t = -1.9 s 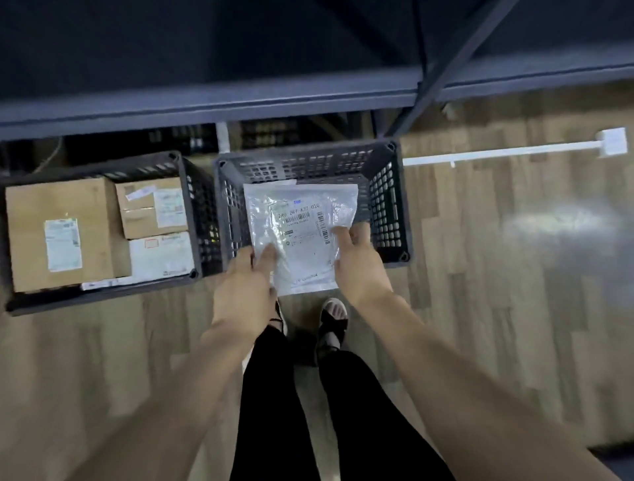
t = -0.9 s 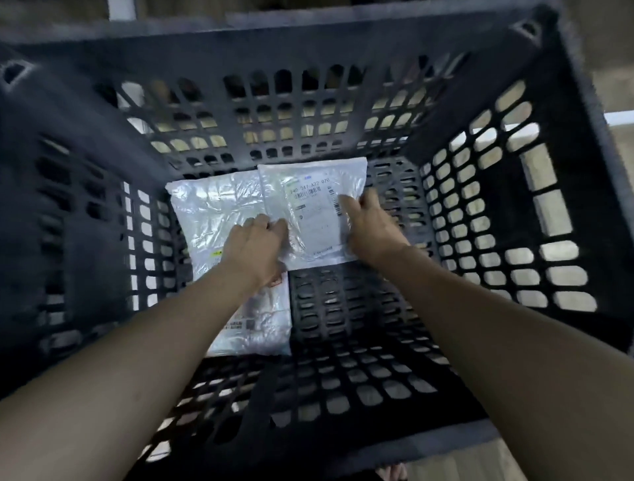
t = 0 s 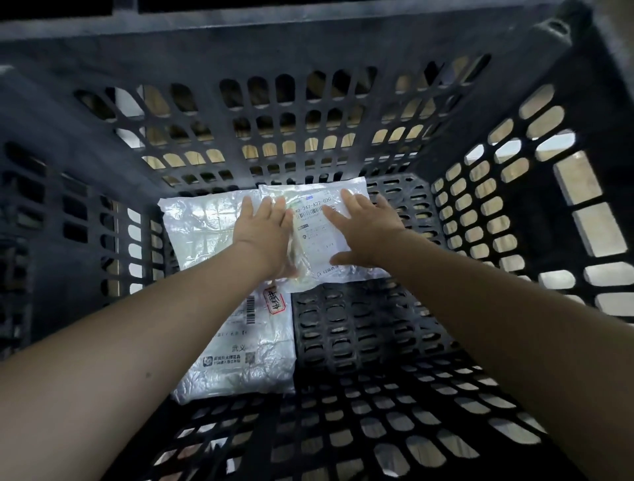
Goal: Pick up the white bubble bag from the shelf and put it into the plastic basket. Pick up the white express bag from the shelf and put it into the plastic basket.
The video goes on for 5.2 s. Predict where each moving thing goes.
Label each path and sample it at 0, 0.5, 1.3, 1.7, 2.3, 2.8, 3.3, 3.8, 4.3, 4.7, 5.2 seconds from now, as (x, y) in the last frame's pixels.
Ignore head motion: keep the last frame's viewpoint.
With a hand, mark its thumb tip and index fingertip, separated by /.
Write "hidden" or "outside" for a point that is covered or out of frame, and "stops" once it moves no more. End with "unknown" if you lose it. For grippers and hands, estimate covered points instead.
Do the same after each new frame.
left hand: (301, 264)/(289, 200) (301, 285)/(280, 217) (284, 295)/(250, 213) unknown
right hand: (330, 257)/(322, 199) (349, 271)/(327, 220) (348, 275)/(341, 195) unknown

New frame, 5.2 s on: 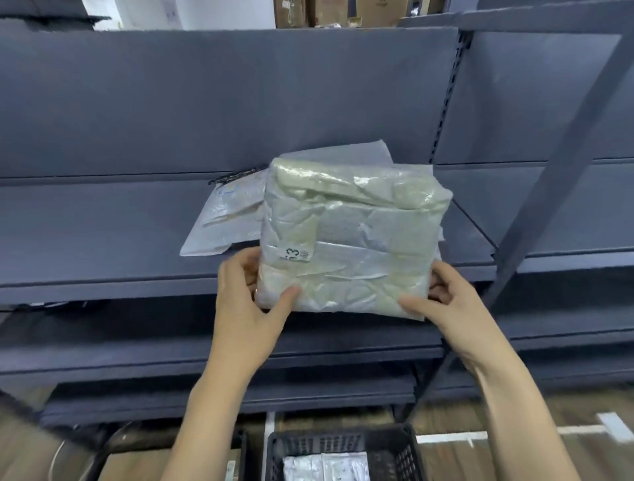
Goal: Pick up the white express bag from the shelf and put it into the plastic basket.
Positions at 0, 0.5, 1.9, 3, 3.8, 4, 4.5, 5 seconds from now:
thick white bubble mailer: (349, 238) (315, 288) (275, 318) (302, 226) (276, 227) (267, 238) (283, 311) outside
left hand: (299, 288)/(271, 246) (252, 319)/(248, 301) (195, 376)/(166, 284) (306, 362)/(226, 255) (270, 346)/(213, 260) (262, 351)/(207, 267) (256, 404)/(229, 329) outside
right hand: (392, 298)/(402, 265) (385, 320)/(394, 287) (374, 329)/(373, 262) (348, 339)/(394, 272) (322, 340)/(360, 271) (315, 346)/(349, 274) (303, 412)/(332, 348) outside

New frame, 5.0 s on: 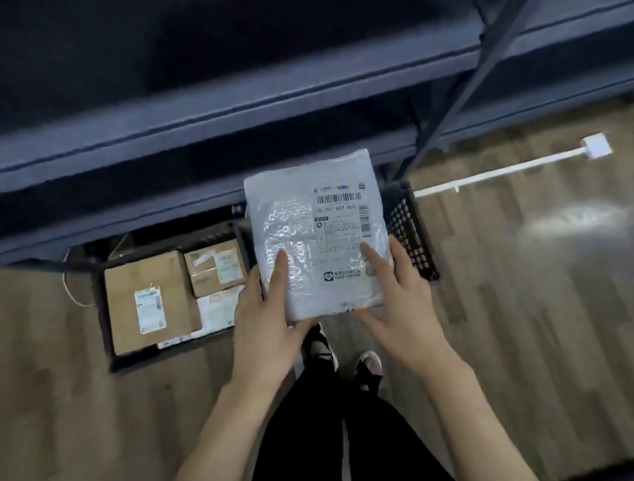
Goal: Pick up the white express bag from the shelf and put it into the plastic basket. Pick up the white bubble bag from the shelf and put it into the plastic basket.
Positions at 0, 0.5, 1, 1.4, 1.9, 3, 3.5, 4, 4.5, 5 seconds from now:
thick white bubble mailer: (317, 236) (349, 265) (326, 272) (328, 269) (312, 258) stops
left hand: (317, 314)/(282, 246) (352, 300)/(328, 261) (328, 296)/(312, 275) (321, 293)/(312, 264) (305, 283)/(294, 256) (303, 276)/(300, 253) (299, 269)/(295, 244) (299, 272)/(297, 246) (267, 226)/(266, 178) (219, 148)/(182, 72)
right hand: (349, 305)/(364, 241) (369, 297)/(371, 257) (347, 295)/(341, 264) (349, 289)/(341, 261) (327, 270)/(321, 247) (325, 264)/(316, 254) (329, 267)/(314, 243) (344, 265)/(328, 244) (376, 219)/(361, 201) (355, 115)/(348, 76)

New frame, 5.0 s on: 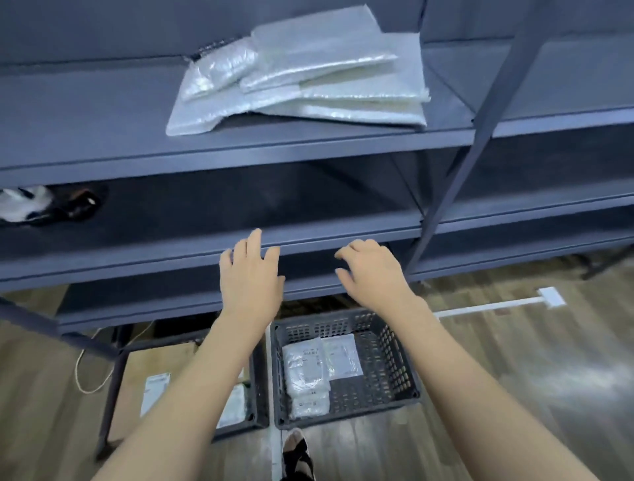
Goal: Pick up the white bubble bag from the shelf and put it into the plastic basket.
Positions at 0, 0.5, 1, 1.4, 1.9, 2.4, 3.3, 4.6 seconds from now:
small white bubble mailer with blue stamp: (220, 67) (220, 67) (220, 67) (223, 72) (241, 69) (330, 134) (345, 129) (331, 83)
left hand: (282, 271)/(274, 244) (225, 152)/(217, 140) (183, 76)/(156, 58) (216, 96)/(194, 79) (215, 107)/(213, 89) (282, 180)/(275, 97) (305, 201)/(301, 86) (298, 155)/(280, 65)
right hand: (336, 265)/(335, 250) (295, 150)/(294, 137) (259, 66)/(267, 42) (244, 81)/(254, 61) (276, 91)/(281, 57) (366, 174)/(377, 120) (404, 114)/(381, 87) (365, 155)/(391, 54)

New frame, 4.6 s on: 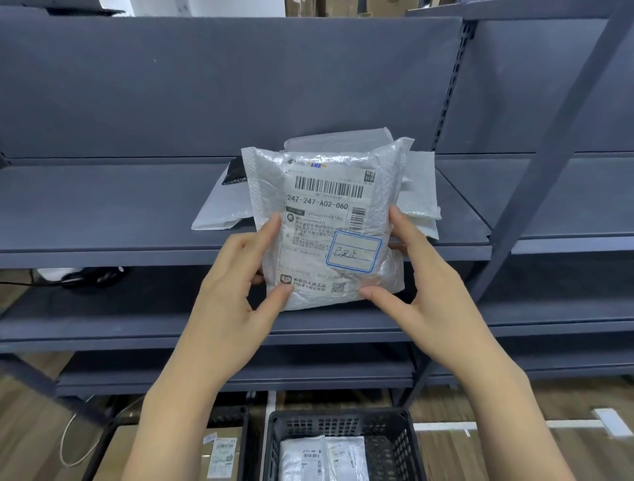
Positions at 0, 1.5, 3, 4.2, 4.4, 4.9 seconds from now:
small white bubble mailer with blue stamp: (327, 224) outside outside outside outside outside
left hand: (290, 286)/(278, 210) outside outside outside outside (298, 478)/(299, 447)
right hand: (359, 289)/(387, 201) outside/(366, 477) outside outside outside outside/(344, 466)

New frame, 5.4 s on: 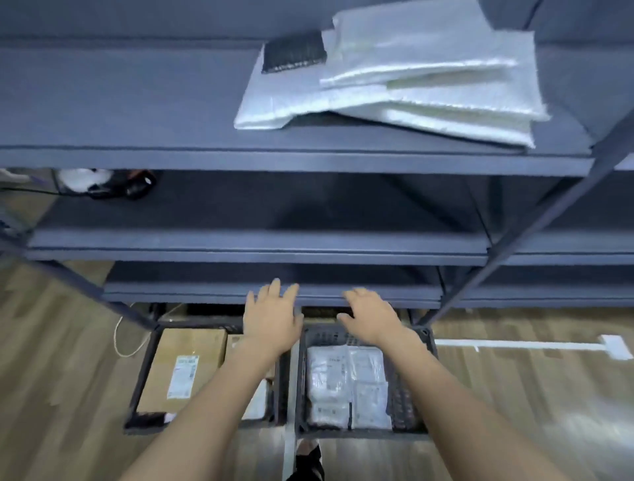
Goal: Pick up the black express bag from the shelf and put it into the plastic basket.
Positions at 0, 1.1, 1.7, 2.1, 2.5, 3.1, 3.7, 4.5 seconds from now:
small black bubble mailer: (294, 52) (294, 52) (296, 54) (294, 43) (331, 69) (413, 222) (443, 216) (425, 242)
left hand: (303, 308)/(295, 276) (263, 66)/(256, 50) (288, 76)/(277, 84) (287, 83)/(277, 73) (295, 116)/(301, 122) (358, 240)/(399, 223) (405, 253)/(434, 220) (377, 199)/(384, 176)
right hand: (339, 311)/(342, 291) (323, 55)/(323, 46) (318, 72)/(324, 72) (336, 80)/(340, 78) (411, 103)/(409, 69) (506, 250)/(509, 207) (501, 253)/(501, 215) (502, 255)/(500, 217)

